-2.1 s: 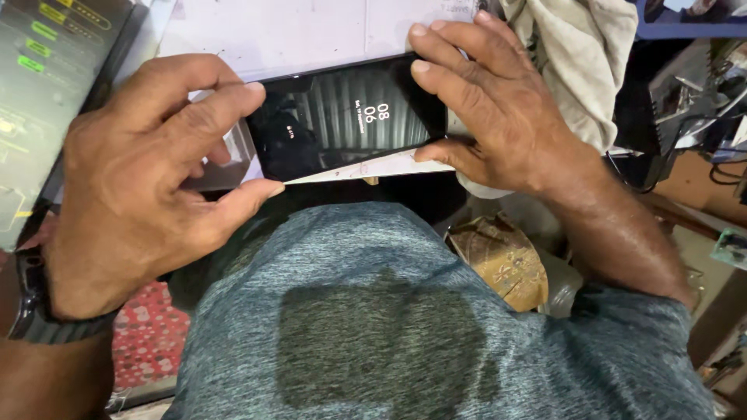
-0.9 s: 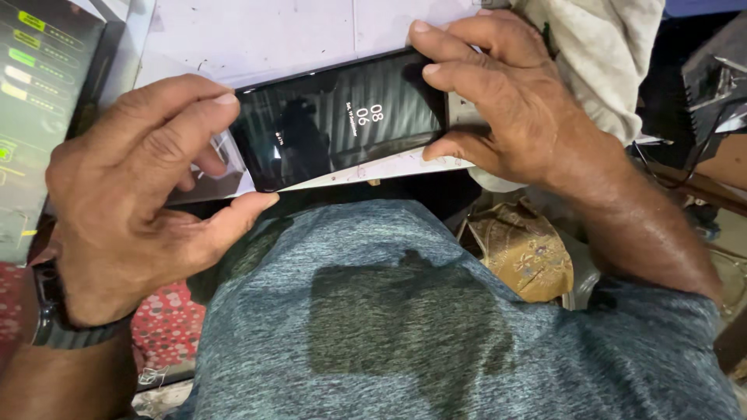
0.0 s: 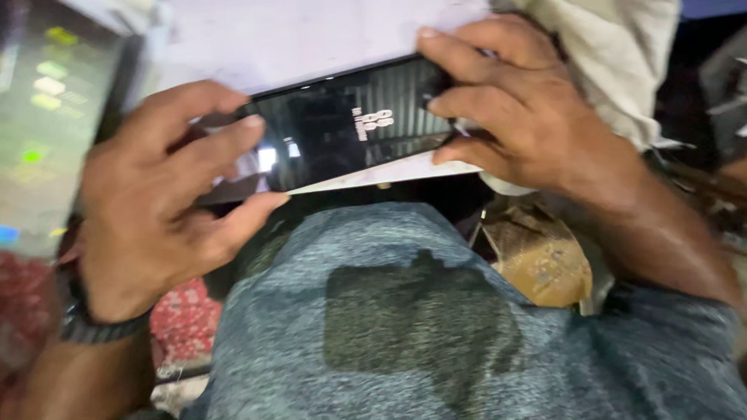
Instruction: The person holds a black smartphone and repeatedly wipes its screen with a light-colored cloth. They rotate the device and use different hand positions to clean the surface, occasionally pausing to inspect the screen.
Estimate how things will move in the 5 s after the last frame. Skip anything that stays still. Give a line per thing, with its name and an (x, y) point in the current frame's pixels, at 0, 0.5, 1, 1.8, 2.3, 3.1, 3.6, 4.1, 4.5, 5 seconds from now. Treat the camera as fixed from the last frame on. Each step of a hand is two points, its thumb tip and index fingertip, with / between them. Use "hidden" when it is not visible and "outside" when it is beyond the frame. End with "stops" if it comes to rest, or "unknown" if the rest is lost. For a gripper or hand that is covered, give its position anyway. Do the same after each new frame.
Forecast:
black smartphone: (348, 124) (351, 126) (349, 120) (345, 126) (346, 126) (352, 123) (349, 121) (366, 111) (355, 104) (357, 111)
left hand: (281, 195)/(254, 130) (277, 194)/(252, 129) (274, 201)/(253, 123) (275, 206)/(249, 128) (284, 196)/(253, 126) (288, 195)/(261, 124) (285, 198)/(261, 125) (287, 184)/(262, 116) (286, 186)/(259, 109) (287, 182)/(266, 107)
right hand: (434, 167)/(444, 102) (429, 167)/(428, 111) (456, 158)/(467, 127) (475, 149)/(481, 100) (473, 151)/(482, 104) (468, 154)/(476, 105) (464, 151)/(469, 103) (461, 149)/(469, 104) (456, 149)/(463, 105) (454, 152)/(465, 99)

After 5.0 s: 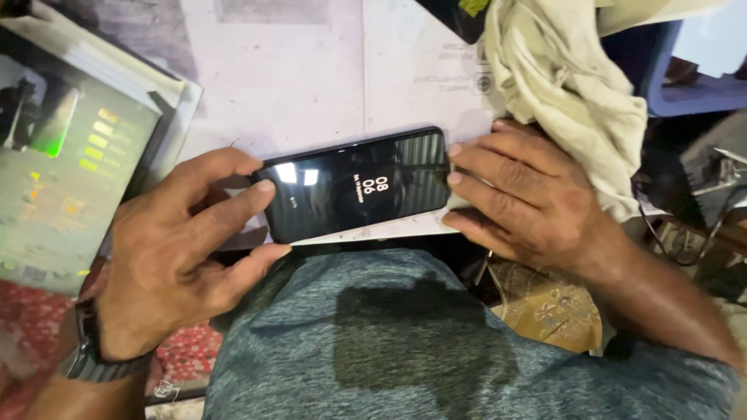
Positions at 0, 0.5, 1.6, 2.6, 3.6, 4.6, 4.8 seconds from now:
left hand: (286, 250)/(269, 188) (282, 246)/(267, 184) (278, 255)/(259, 197) (296, 251)/(278, 188) (297, 250)/(286, 176) (296, 252)/(288, 174) (298, 250)/(288, 180)
right hand: (445, 221)/(455, 177) (441, 232)/(442, 184) (442, 229)/(442, 185) (443, 230)/(443, 186) (436, 234)/(433, 184) (427, 242)/(424, 193) (426, 244)/(422, 190)

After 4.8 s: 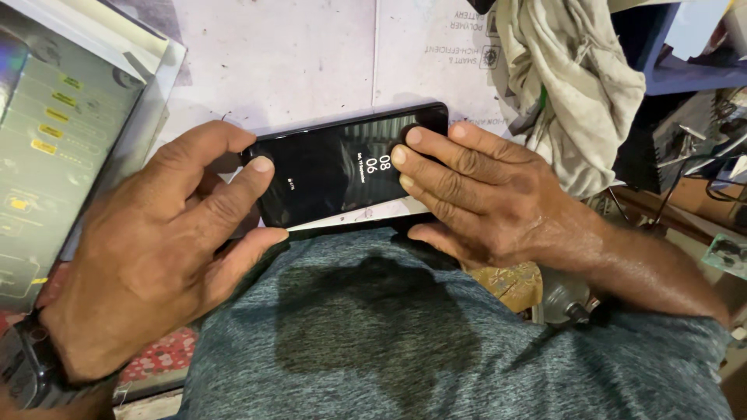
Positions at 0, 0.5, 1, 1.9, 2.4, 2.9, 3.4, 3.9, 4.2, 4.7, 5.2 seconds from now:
left hand: (277, 245)/(267, 167) (279, 247)/(271, 165) (281, 245)/(270, 162) (286, 248)/(267, 162) (285, 244)/(238, 146) (286, 244)/(226, 142) (285, 245)/(198, 152) (288, 246)/(216, 150) (291, 246)/(210, 149) (288, 243)/(207, 145) (292, 244)/(222, 140)
right hand: (410, 232)/(406, 177) (405, 229)/(402, 177) (404, 226)/(398, 177) (396, 234)/(386, 185) (391, 238)/(384, 186) (388, 235)/(380, 183) (382, 238)/(375, 186) (374, 244)/(366, 186) (370, 251)/(361, 188) (361, 253)/(352, 188) (351, 255)/(343, 187)

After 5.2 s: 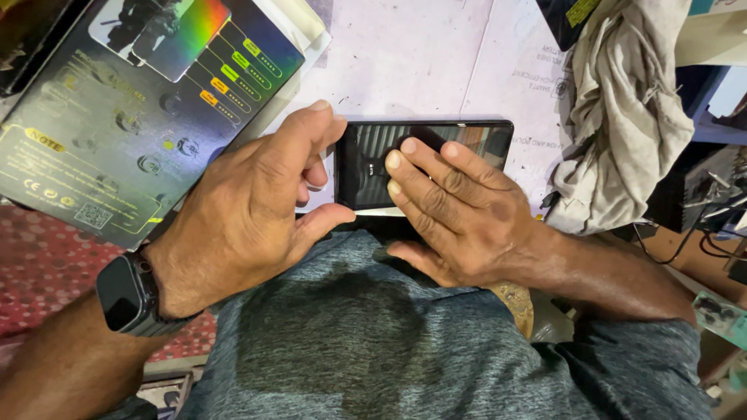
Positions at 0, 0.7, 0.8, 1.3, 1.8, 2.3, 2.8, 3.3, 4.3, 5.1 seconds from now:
black smartphone: (423, 166) (424, 167) (424, 167) (430, 163) (439, 160) (440, 160) (446, 164) (440, 162) (439, 163) (439, 156)
left hand: (344, 225)/(327, 110) (345, 225)/(330, 114) (343, 226)/(330, 114) (349, 223)/(338, 115) (350, 213)/(333, 103) (354, 217)/(334, 91) (358, 220)/(335, 100) (355, 217)/(337, 98) (357, 218)/(345, 101) (366, 208)/(340, 89)
right hand: (390, 247)/(398, 179) (378, 248)/(382, 179) (375, 247)/(380, 179) (358, 239)/(365, 174) (372, 225)/(370, 177) (401, 240)/(436, 147) (407, 250)/(429, 143) (411, 219)/(425, 141) (419, 217)/(371, 125) (436, 198)/(373, 193)

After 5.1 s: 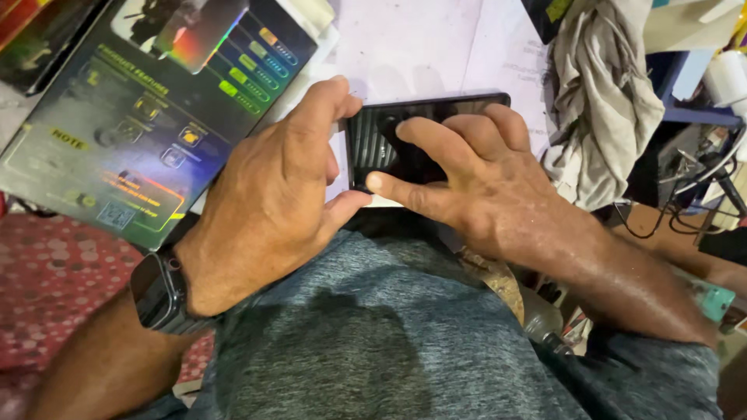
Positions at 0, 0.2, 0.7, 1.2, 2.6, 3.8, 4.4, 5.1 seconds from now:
black smartphone: (430, 145) (483, 154) (503, 186) (580, 201) (577, 209) (565, 95) (585, 123) (577, 202)
off-white cloth: (603, 103) (603, 103) (603, 103) (653, 217) (499, 194) (460, 150) (434, 153) (510, 200)
left hand: (364, 200)/(339, 81) (360, 213)/(338, 95) (352, 230)/(326, 126) (388, 209)/(402, 101) (396, 204)/(412, 120) (392, 184)/(387, 102) (400, 185)/(400, 108) (414, 206)/(413, 120)
right hand: (427, 189)/(370, 185) (402, 203)/(377, 201) (589, 182)/(624, 158) (649, 220)/(674, 203) (503, 185)/(526, 153) (459, 158)/(448, 112) (437, 152)/(428, 109) (513, 198)/(522, 153)

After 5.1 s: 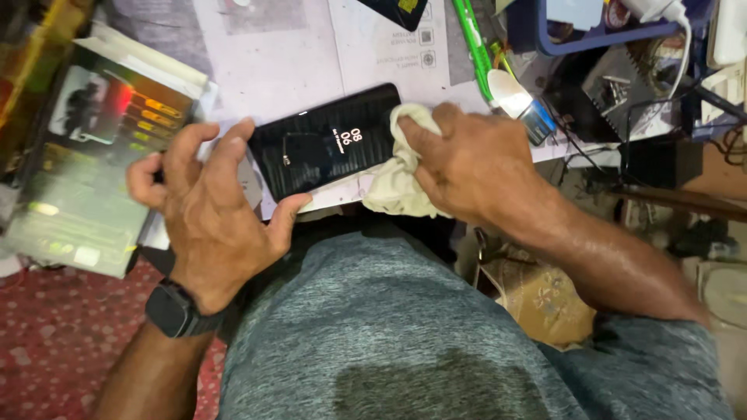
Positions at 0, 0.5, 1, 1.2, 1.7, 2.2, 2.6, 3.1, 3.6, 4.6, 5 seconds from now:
black smartphone: (329, 144) (213, 171) (213, 171) (213, 171) (213, 171) (300, 149) (289, 148) (289, 144) (297, 133) (275, 105) (254, 121)
off-white cloth: (403, 167) (417, 211) (337, 260) (383, 307) (560, 234) (368, 175) (323, 179) (314, 194) (416, 171) (328, 184) (313, 183)
left hand: (308, 198)/(246, 129) (334, 220)/(271, 148) (292, 262)/(267, 254) (346, 319)/(313, 303) (287, 219)/(239, 155) (292, 202)/(236, 138) (297, 201)/(237, 140) (296, 199)/(235, 136) (302, 202)/(229, 142) (291, 190)/(226, 133) (286, 195)/(225, 135)
right hand: (422, 166)/(411, 122) (427, 202)/(421, 159) (420, 277)/(428, 236) (468, 325)/(439, 246) (586, 247)/(557, 215) (378, 190)/(364, 138) (337, 218)/(321, 160) (336, 224)/(321, 178) (428, 164)/(413, 121) (353, 222)/(334, 169) (333, 213)/(305, 164)

